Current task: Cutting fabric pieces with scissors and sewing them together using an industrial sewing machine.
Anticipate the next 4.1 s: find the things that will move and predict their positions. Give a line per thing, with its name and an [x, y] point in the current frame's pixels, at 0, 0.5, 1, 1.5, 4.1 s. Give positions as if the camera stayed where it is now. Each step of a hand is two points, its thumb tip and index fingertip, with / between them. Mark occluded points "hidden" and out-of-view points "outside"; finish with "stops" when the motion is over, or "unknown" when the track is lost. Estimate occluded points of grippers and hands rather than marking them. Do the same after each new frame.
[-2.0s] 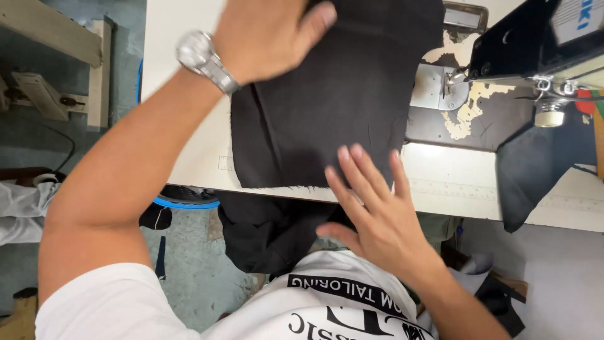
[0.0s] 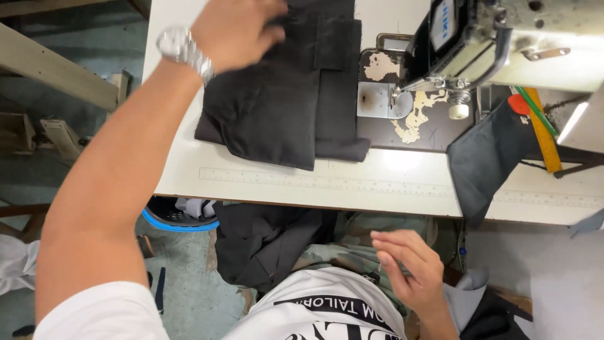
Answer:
black folded fabric piece: hidden [283, 129] [294, 96] [431, 275] [479, 307]
large black fabric panel with pocket lining: [264, 241] [264, 241] [264, 241] [264, 241] [301, 137]
right hand: [381, 254]/[373, 247] [348, 265]/[346, 254] [469, 180]/[482, 171] [421, 305]/[420, 254] [383, 257]/[392, 273]

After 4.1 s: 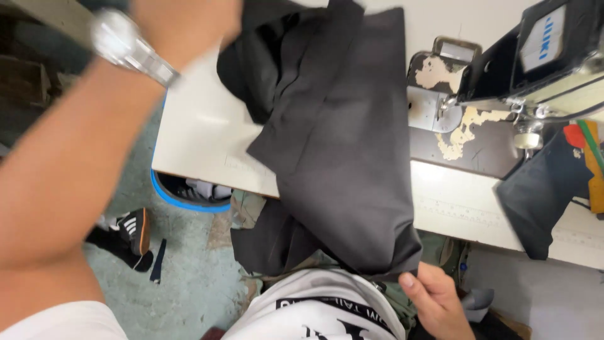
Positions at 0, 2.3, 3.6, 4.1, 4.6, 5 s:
large black fabric panel with pocket lining: [335, 137] [285, 135] hidden hidden [248, 114] [256, 124]
dark blue-grey fabric scrap: [543, 194] [543, 194] hidden outside hidden hidden
left hand: [232, 12]/[233, 22] [352, 56]/[355, 2] unknown
right hand: [405, 274]/[410, 291] [402, 171]/[409, 161] outside outside outside [309, 184]/[324, 132]

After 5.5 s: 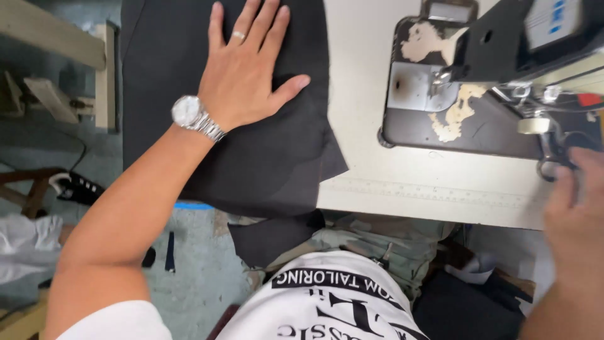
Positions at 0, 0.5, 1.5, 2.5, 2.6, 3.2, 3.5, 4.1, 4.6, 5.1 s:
large black fabric panel with pocket lining: [236, 123] [228, 133] [224, 133] [210, 132] [210, 130] [212, 126] [215, 135] [222, 143] [226, 149] [230, 150]
steel tailor's scissors: [547, 137] [558, 146] [374, 219] [373, 217] [373, 217] [370, 214] [368, 208] [365, 205] [360, 201] [359, 200]
left hand: [309, 76]/[286, 10] [337, 135]/[319, 65] [332, 164]/[311, 80] [326, 154]/[307, 61] [326, 160]/[309, 71] [328, 166]/[313, 77] [333, 178]/[319, 86] [339, 176]/[322, 101] [340, 194]/[329, 123] [340, 190]/[331, 132]
right hand: [570, 168]/[576, 155] [569, 177]/[580, 159] [379, 274]/[393, 270] [381, 271]/[393, 273] [378, 270]/[390, 268] [374, 266]/[386, 264] [370, 259]/[386, 260] [365, 256]/[383, 254] [362, 252]/[381, 252] [363, 255]/[376, 256]

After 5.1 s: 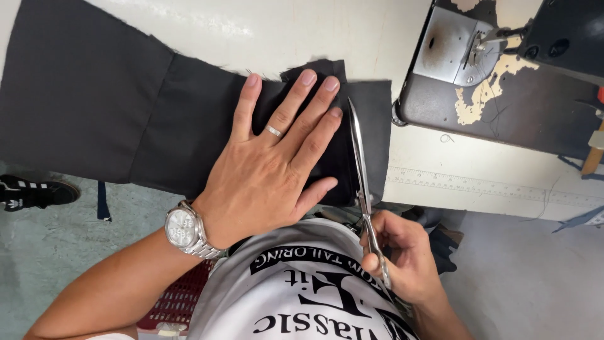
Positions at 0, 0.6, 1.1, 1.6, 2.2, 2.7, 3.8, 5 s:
large black fabric panel with pocket lining: [189, 118] [198, 130] [192, 105] [186, 80] [190, 78] [186, 95] [179, 101] [164, 118]
steel tailor's scissors: [363, 196] [363, 192] [423, 250] [429, 179] [419, 174] [405, 191] [387, 209] [380, 220]
left hand: [339, 179]/[340, 107] [342, 192]/[339, 115] unknown
right hand: [365, 262]/[368, 249] [352, 245]/[372, 244] [432, 303]/[434, 289] [476, 237]/[445, 229] [436, 229]/[446, 226] [429, 248]/[432, 238] [420, 268]/[413, 253] [402, 275]/[406, 262]

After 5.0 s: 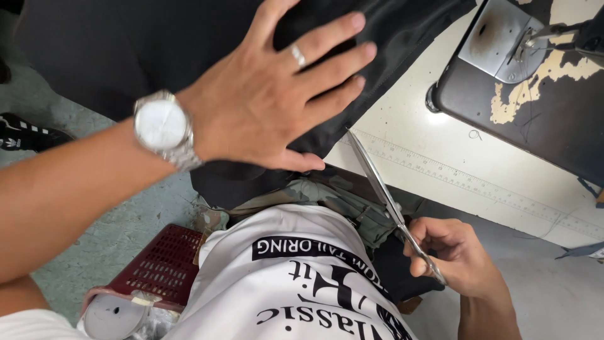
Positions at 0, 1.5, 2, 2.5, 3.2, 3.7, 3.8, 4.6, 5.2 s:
large black fabric panel with pocket lining: [208, 52] hidden [252, 28] outside outside outside outside outside outside
steel tailor's scissors: [394, 210] [563, 140] [535, 165] [341, 140] [341, 156] [326, 150] [325, 150] [340, 139] [333, 136]
right hand: [410, 265]/[413, 257] [538, 171]/[558, 163] [509, 201]/[517, 209] [345, 201]/[353, 198] [369, 216]/[372, 210] [355, 209]/[356, 203] [364, 210]/[356, 208] [366, 196]/[376, 195] [354, 195]/[370, 191]

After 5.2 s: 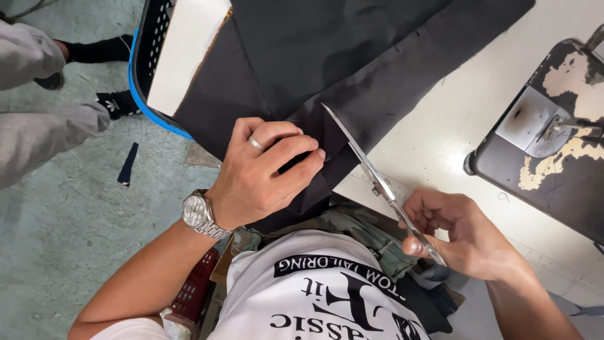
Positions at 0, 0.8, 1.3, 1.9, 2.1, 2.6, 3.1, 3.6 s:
black folded fabric piece: outside outside outside outside outside [439, 339] hidden hidden
large black fabric panel with pocket lining: [321, 76] [315, 73] [319, 77] [327, 43] [354, 41] [376, 93] [362, 79] [374, 59]
steel tailor's scissors: [382, 187] [375, 180] [372, 180] [473, 123] [480, 139] [465, 135] stops
left hand: [318, 151]/[321, 159] [312, 156]/[315, 164] [311, 157]/[313, 166] [375, 90]/[379, 96] [385, 99]/[393, 95] [454, 29]/[447, 19] [452, 29]/[449, 18] outside
right hand: [399, 241]/[411, 239] [401, 235]/[408, 230] [393, 239]/[413, 231] [469, 177]/[481, 168] [481, 198]/[500, 185] [431, 307]/[441, 308] [442, 247]/[446, 251] [432, 192]/[436, 196]

